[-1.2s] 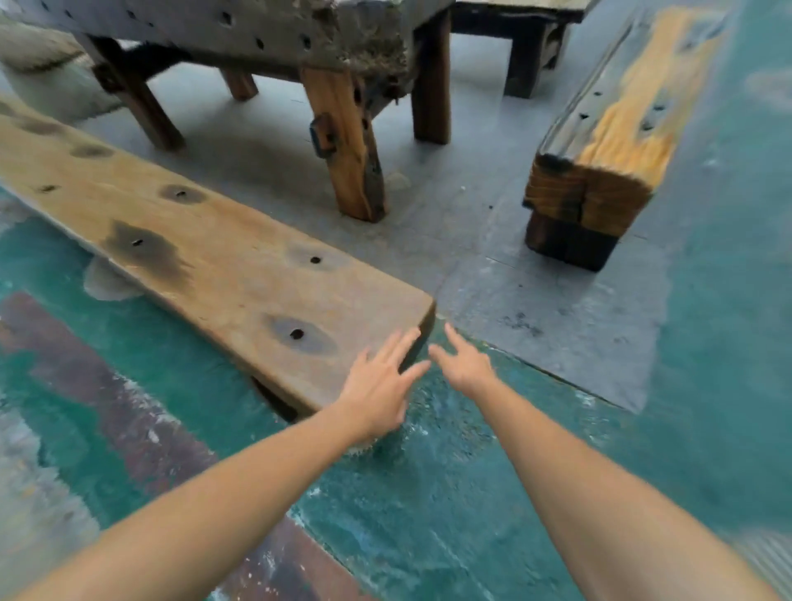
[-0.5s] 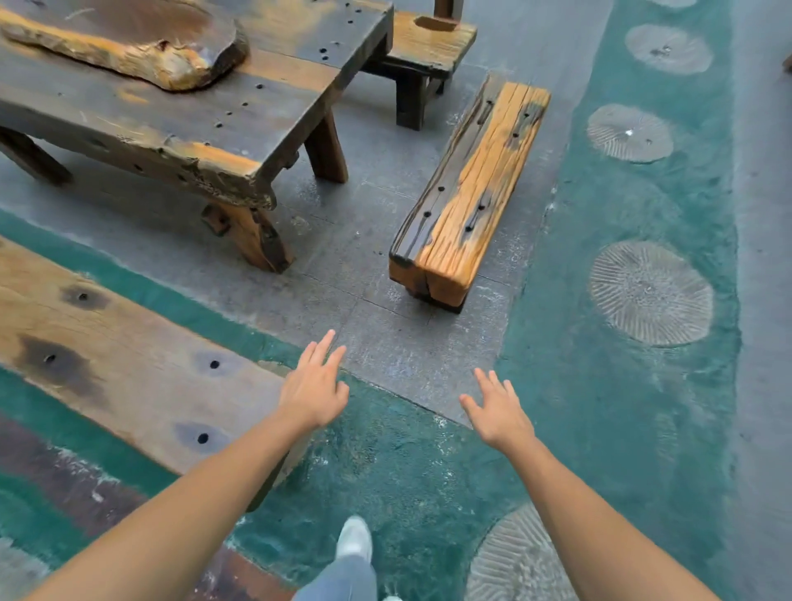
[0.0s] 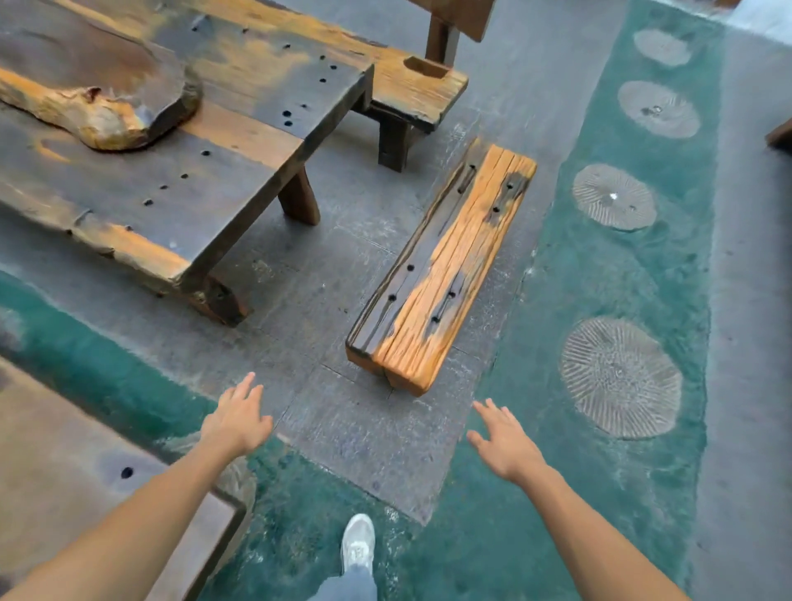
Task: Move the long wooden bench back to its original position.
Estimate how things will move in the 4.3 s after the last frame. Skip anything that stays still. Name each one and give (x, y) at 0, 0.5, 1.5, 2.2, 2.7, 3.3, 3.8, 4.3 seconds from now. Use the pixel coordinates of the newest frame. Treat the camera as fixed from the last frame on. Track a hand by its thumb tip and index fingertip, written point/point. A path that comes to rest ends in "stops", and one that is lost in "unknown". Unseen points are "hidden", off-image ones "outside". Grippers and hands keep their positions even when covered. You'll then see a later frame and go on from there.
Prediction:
short orange and black wooden bench: (445, 260) (445, 260) (445, 260) (445, 260) (445, 260) (448, 259) (448, 258) (433, 283)
left hand: (266, 413)/(257, 384) (421, 236)/(405, 224) (457, 116)/(461, 127) (572, 147)/(573, 152) (537, 149)/(536, 163) (527, 161)/(523, 170) (536, 168)/(537, 169) (523, 188)/(523, 196)
right hand: (470, 431)/(476, 400) (557, 264)/(558, 255) (515, 85)/(512, 95) (503, 89)/(507, 91) (512, 120)/(503, 129) (473, 141)/(466, 149) (469, 141)/(465, 149) (449, 160)/(449, 160)

